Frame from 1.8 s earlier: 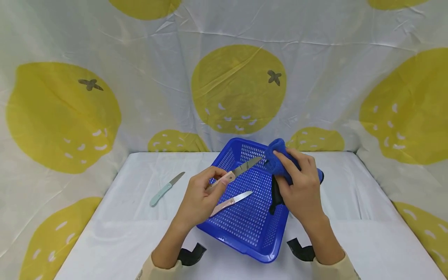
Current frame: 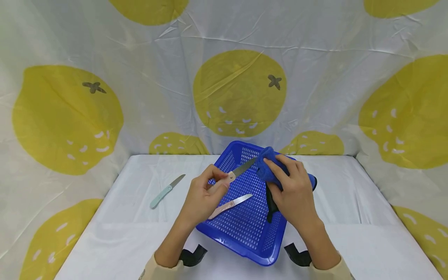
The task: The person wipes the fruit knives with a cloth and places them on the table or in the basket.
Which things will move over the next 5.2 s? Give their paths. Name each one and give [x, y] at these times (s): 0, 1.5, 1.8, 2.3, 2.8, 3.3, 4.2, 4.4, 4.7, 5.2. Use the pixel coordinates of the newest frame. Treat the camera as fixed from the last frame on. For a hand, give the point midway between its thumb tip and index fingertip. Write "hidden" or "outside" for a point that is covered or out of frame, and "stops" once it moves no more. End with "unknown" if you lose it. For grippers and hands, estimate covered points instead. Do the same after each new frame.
pale pink fruit knife: [232, 176] [233, 182] [234, 181] [233, 178] [233, 180] [230, 183] [232, 178] [227, 174] [229, 173] [220, 203]
blue and black cloth: [270, 166] [252, 178] [262, 173] [283, 162] [252, 180] [247, 181] [284, 161] [293, 159] [298, 158] [297, 158]
right hand: [264, 171] [248, 182] [257, 176] [276, 165] [247, 185] [241, 186] [279, 163] [286, 161] [291, 160] [291, 160]

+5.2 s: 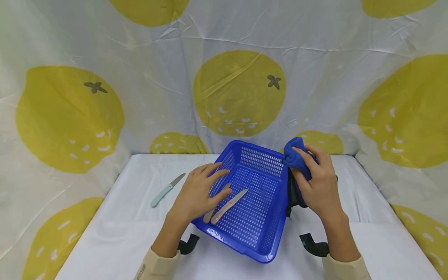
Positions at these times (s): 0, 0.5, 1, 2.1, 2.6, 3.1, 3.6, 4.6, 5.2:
light blue fruit knife: [168, 188] [168, 188] [168, 188] [167, 189] [168, 188] [175, 175] [203, 164] [229, 179] [226, 179]
blue and black cloth: [296, 157] [295, 159] [296, 163] [297, 170] [290, 172] [288, 170] [278, 164] [250, 175] [251, 175]
left hand: [225, 181] [214, 177] [183, 171] [161, 190] [160, 191] [169, 176] [195, 165] [227, 175] [228, 177]
right hand: [290, 159] [288, 162] [289, 164] [290, 172] [284, 173] [282, 173] [272, 167] [244, 180] [246, 176]

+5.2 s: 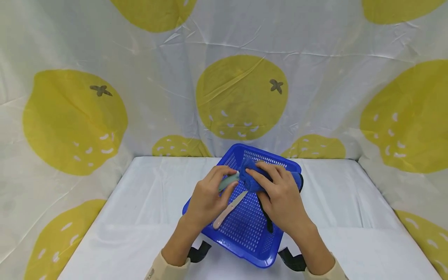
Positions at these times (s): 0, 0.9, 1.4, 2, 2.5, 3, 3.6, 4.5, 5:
blue and black cloth: [253, 177] [258, 174] [248, 180] [259, 174] [281, 161] [248, 179] [259, 171] [252, 178] [252, 176]
right hand: [248, 179] [253, 178] [243, 184] [253, 177] [273, 165] [244, 183] [254, 175] [248, 181] [248, 180]

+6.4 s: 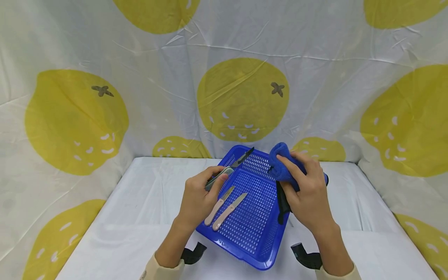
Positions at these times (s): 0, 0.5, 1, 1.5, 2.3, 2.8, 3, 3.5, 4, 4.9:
light blue fruit knife: [230, 170] [232, 177] [227, 186] [231, 186] [231, 180] [228, 184] [229, 185] [235, 181] [237, 181] [229, 185]
blue and black cloth: [282, 163] [258, 176] [246, 184] [251, 182] [270, 170] [248, 181] [249, 180] [258, 174] [281, 164] [249, 180]
left hand: [222, 175] [228, 181] [228, 186] [227, 190] [227, 185] [230, 184] stops
right hand: [276, 168] [253, 182] [242, 189] [247, 185] [265, 173] [242, 185] [243, 185] [253, 178] [274, 166] [244, 184]

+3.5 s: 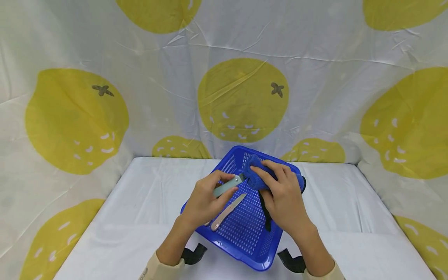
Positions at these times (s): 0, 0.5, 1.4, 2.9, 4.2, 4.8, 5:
blue and black cloth: [258, 174] [280, 165] [248, 180] [250, 180] [277, 163] [292, 159] [292, 159]
right hand: [252, 178] [274, 167] [244, 184] [244, 187] [271, 167] [285, 162] [285, 163]

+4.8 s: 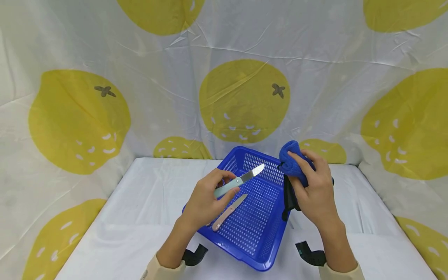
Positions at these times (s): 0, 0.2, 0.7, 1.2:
light blue fruit knife: [237, 182] [241, 186] [242, 221] [242, 221]
blue and black cloth: [293, 161] [293, 161] [291, 163] [310, 175]
left hand: [231, 186] [236, 189] [242, 193] [218, 180]
right hand: [285, 165] [285, 165] [284, 166] [303, 178]

